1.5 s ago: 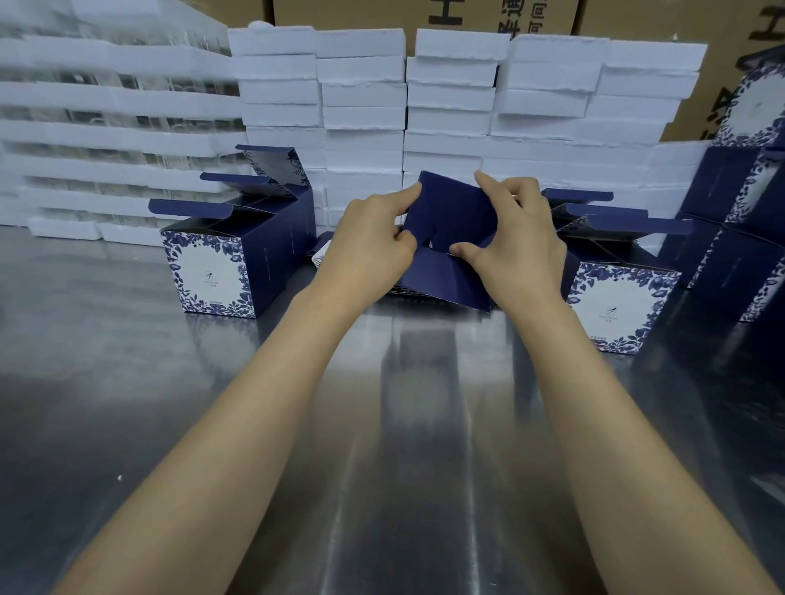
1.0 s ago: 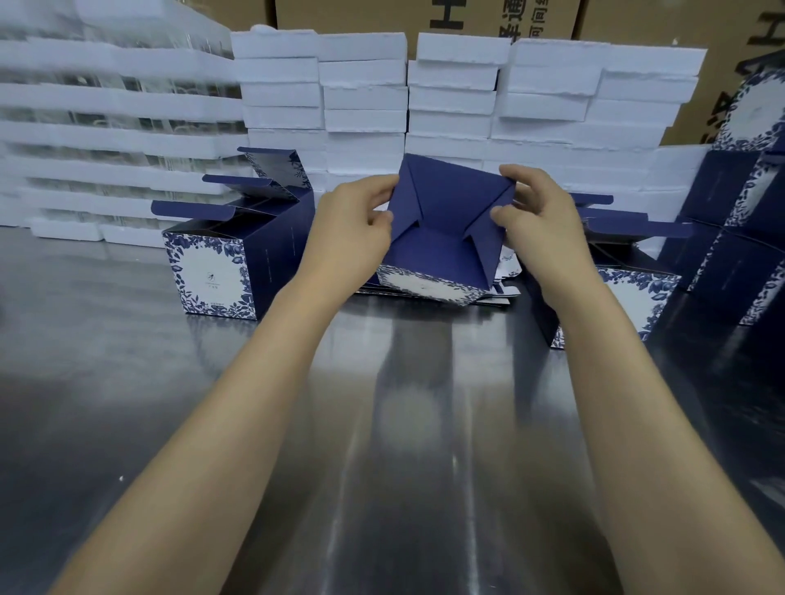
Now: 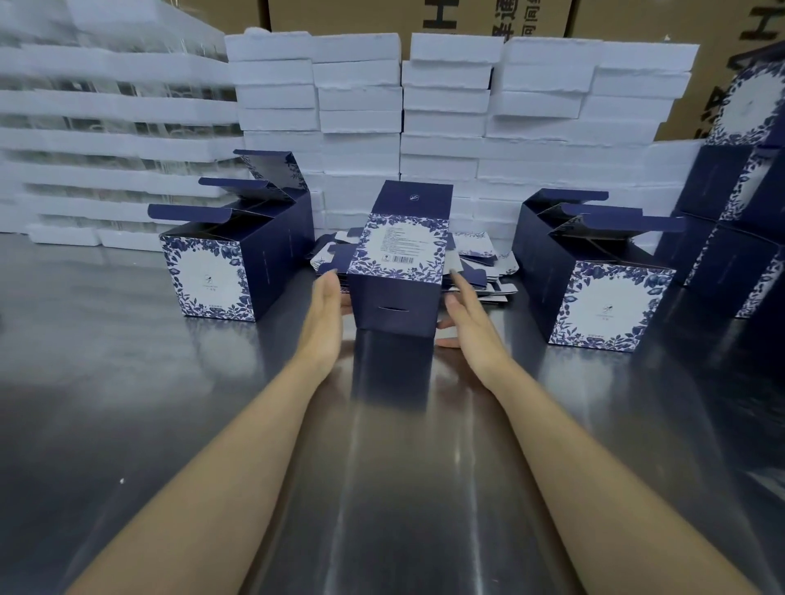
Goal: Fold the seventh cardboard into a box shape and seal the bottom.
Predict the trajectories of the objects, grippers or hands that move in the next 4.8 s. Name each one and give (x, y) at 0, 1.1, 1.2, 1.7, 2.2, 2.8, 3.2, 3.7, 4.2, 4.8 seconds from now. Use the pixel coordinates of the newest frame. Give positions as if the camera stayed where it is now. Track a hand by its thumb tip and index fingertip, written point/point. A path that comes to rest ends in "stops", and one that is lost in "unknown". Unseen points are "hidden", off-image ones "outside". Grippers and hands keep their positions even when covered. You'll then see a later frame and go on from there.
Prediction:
navy cardboard box with white floral panels: (397, 276) (395, 309) (404, 317) (413, 313) (398, 288) (398, 279) (399, 299) (403, 303) (408, 324) (404, 340)
left hand: (338, 269)/(354, 271) (309, 291)/(328, 284) (312, 284)/(342, 286) (344, 276)/(362, 276) (363, 299)/(361, 277) (366, 292)/(359, 264) (381, 288)/(345, 228) (355, 276)/(373, 290) (368, 268)/(357, 277) (354, 276)/(348, 284)
right hand: (446, 299)/(441, 273) (483, 305)/(468, 291) (462, 294)/(453, 289) (449, 289)/(427, 286) (438, 298)/(452, 256) (393, 306)/(443, 241) (436, 230)/(431, 209) (439, 261)/(452, 221) (450, 278)/(460, 285) (446, 274)/(468, 278)

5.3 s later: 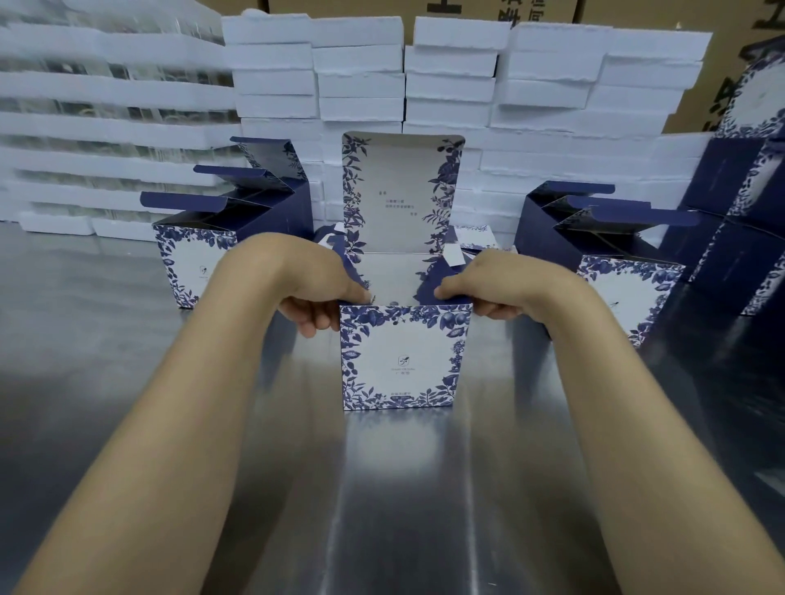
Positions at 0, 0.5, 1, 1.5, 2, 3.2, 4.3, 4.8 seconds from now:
navy cardboard box with white floral panels: (402, 335) (409, 316) (407, 311) (417, 312) (416, 314) (418, 318) (430, 317) (416, 323)
left hand: (371, 291)/(332, 320) (372, 264)/(334, 295) (361, 248)/(335, 283) (339, 255)/(377, 229) (420, 296)/(423, 256) (416, 218)/(408, 241) (408, 267)/(411, 266) (416, 268)/(395, 251)
right hand: (438, 294)/(474, 296) (446, 265)/(479, 294) (454, 251)/(472, 292) (462, 255)/(445, 225) (449, 244)/(435, 246) (441, 218)/(438, 225) (462, 262)/(453, 264) (432, 282)/(428, 262)

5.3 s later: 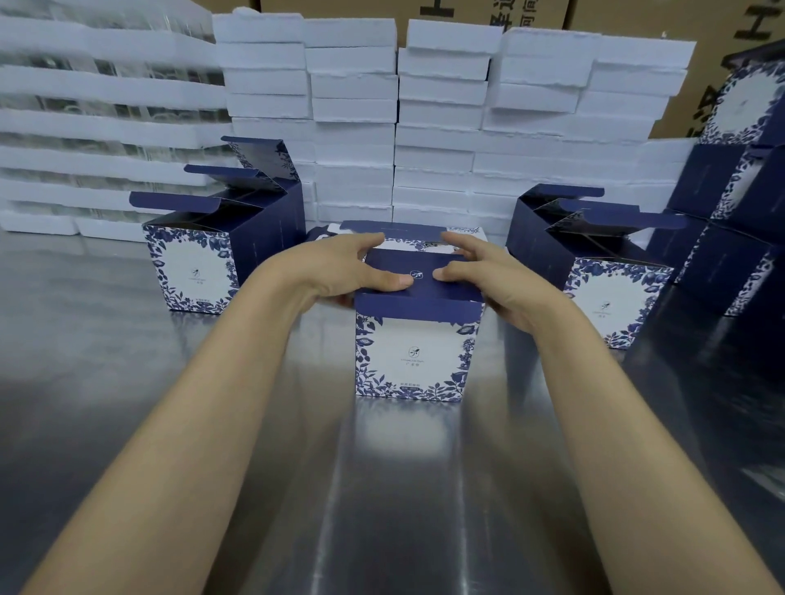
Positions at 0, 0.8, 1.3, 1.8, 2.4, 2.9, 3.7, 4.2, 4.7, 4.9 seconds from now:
navy cardboard box with white floral panels: (415, 326) (393, 343) (393, 342) (394, 337) (428, 322) (430, 319) (426, 322) (422, 314) (438, 303) (410, 289)
left hand: (426, 290)/(384, 236) (401, 254)/(377, 272) (410, 265)/(377, 270) (375, 252)/(381, 229) (370, 276)/(367, 274) (377, 257)/(373, 246) (387, 274)/(363, 246) (457, 340)/(389, 243) (469, 345)/(399, 253) (449, 322)/(370, 246)
right hand: (430, 275)/(433, 236) (446, 292)/(436, 294) (420, 272)/(427, 275) (412, 254)/(423, 257) (420, 285)/(436, 283) (409, 282)/(422, 288) (385, 263)/(391, 261) (375, 245)/(394, 252) (508, 272)/(499, 264) (484, 296)/(466, 294)

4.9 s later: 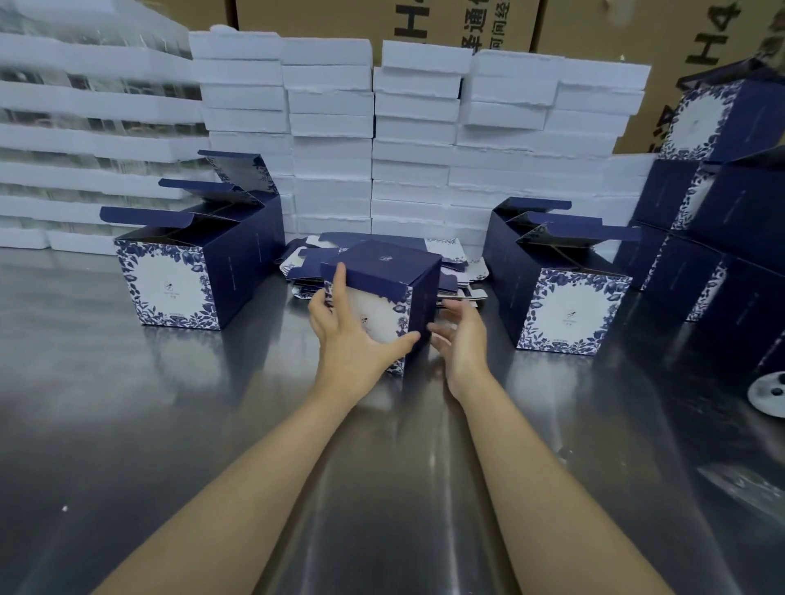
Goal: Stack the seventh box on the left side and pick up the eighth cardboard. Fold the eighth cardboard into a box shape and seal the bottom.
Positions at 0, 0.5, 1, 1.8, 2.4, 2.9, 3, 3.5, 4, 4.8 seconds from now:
navy cardboard box with white floral panels: (384, 301) (275, 85) (222, 131) (236, 150) (241, 158) stops
navy cardboard box with white floral panels: (326, 261) (326, 261) (326, 261) (326, 261) (326, 261) (326, 261) (326, 261) (352, 249) (375, 171) (410, 275)
left hand: (421, 333)/(343, 260) (324, 116)/(218, 39) (262, 144)/(186, 86) (268, 157)/(275, 143) (351, 318)/(348, 341) (374, 331)/(375, 349) (374, 329)/(374, 347) (385, 323)/(382, 343) (342, 297)/(347, 295) (342, 293)/(380, 303)
right hand: (457, 307)/(438, 305) (399, 331)/(384, 343) (383, 333)/(373, 337) (380, 326)/(369, 341) (368, 336)/(357, 336) (365, 297)/(369, 281) (368, 294)/(365, 288) (379, 288)/(374, 274) (452, 199)/(435, 171) (477, 200)/(453, 144)

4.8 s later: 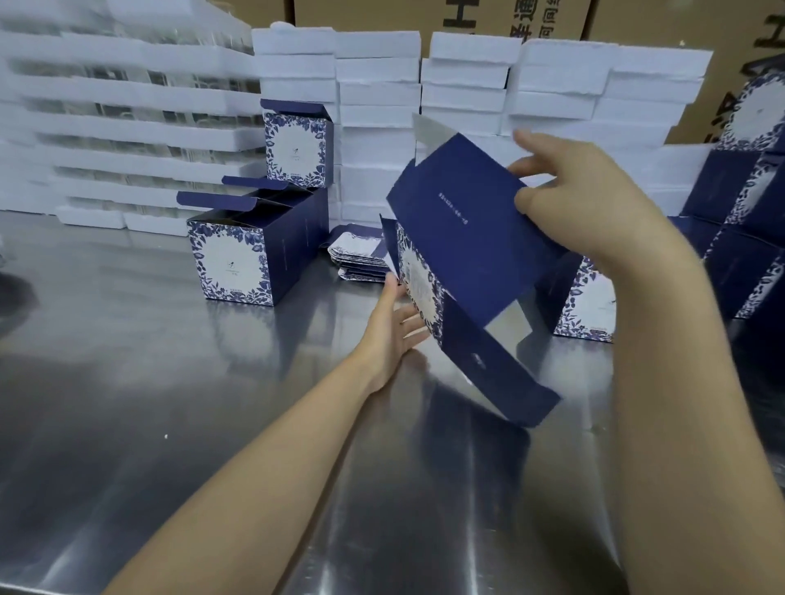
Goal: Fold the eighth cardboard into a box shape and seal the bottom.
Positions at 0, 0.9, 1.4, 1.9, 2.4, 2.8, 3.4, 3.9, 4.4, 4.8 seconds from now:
navy cardboard box with white floral panels: (472, 245) (419, 355) (415, 354) (419, 350) (409, 315) (408, 304) (480, 176) (448, 302) (422, 296) (439, 292)
left hand: (391, 272)/(424, 284) (415, 326)/(417, 305) (392, 319)/(365, 295) (385, 315)/(357, 291) (350, 279)/(360, 271) (364, 280)/(382, 290) (331, 262)/(356, 263) (393, 284)/(388, 267) (375, 284)/(391, 293) (421, 310)/(399, 256)
right hand: (528, 186)/(507, 133) (432, 319)/(424, 309) (425, 321)/(452, 296) (455, 313)/(475, 294) (476, 273)/(430, 284) (476, 268)/(432, 278) (472, 223)/(594, 143) (465, 320)/(507, 251) (430, 327)/(474, 254) (475, 282)/(483, 256)

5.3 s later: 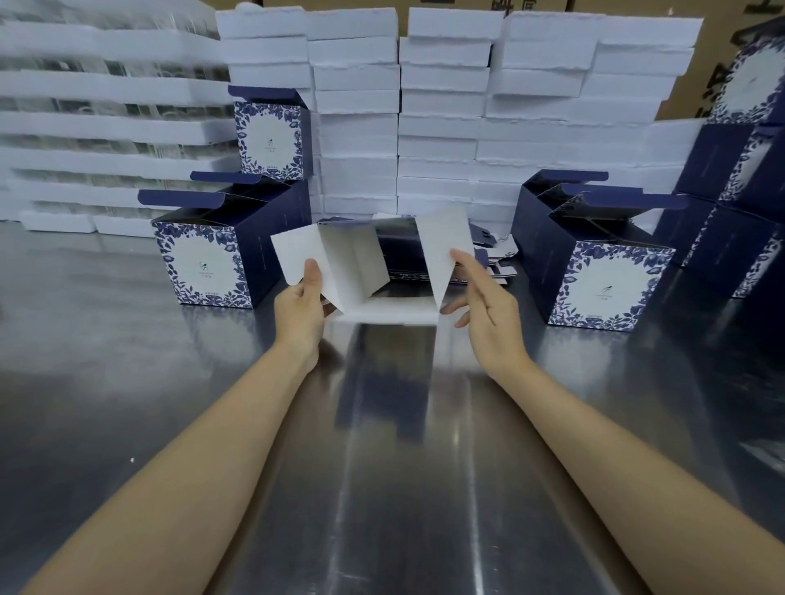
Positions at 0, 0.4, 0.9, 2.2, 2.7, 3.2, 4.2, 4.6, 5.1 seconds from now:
navy cardboard box with white floral panels: (386, 264) (395, 263) (402, 271) (440, 269) (439, 268) (437, 262) (437, 269) (436, 277) (432, 281)
left hand: (313, 259)/(337, 291) (327, 261)/(355, 289) (363, 288)/(353, 274) (401, 311)/(406, 265) (403, 310)/(404, 264) (409, 305)/(401, 263) (412, 306)/(405, 279) (422, 314)/(423, 274) (392, 289)/(370, 249)
right hand: (470, 286)/(448, 259) (436, 293)/(455, 253) (438, 302)/(444, 274) (474, 250)/(463, 195) (450, 264)/(455, 210) (453, 252)/(457, 197) (441, 266)/(469, 212) (456, 281)/(462, 243) (490, 274)/(503, 235)

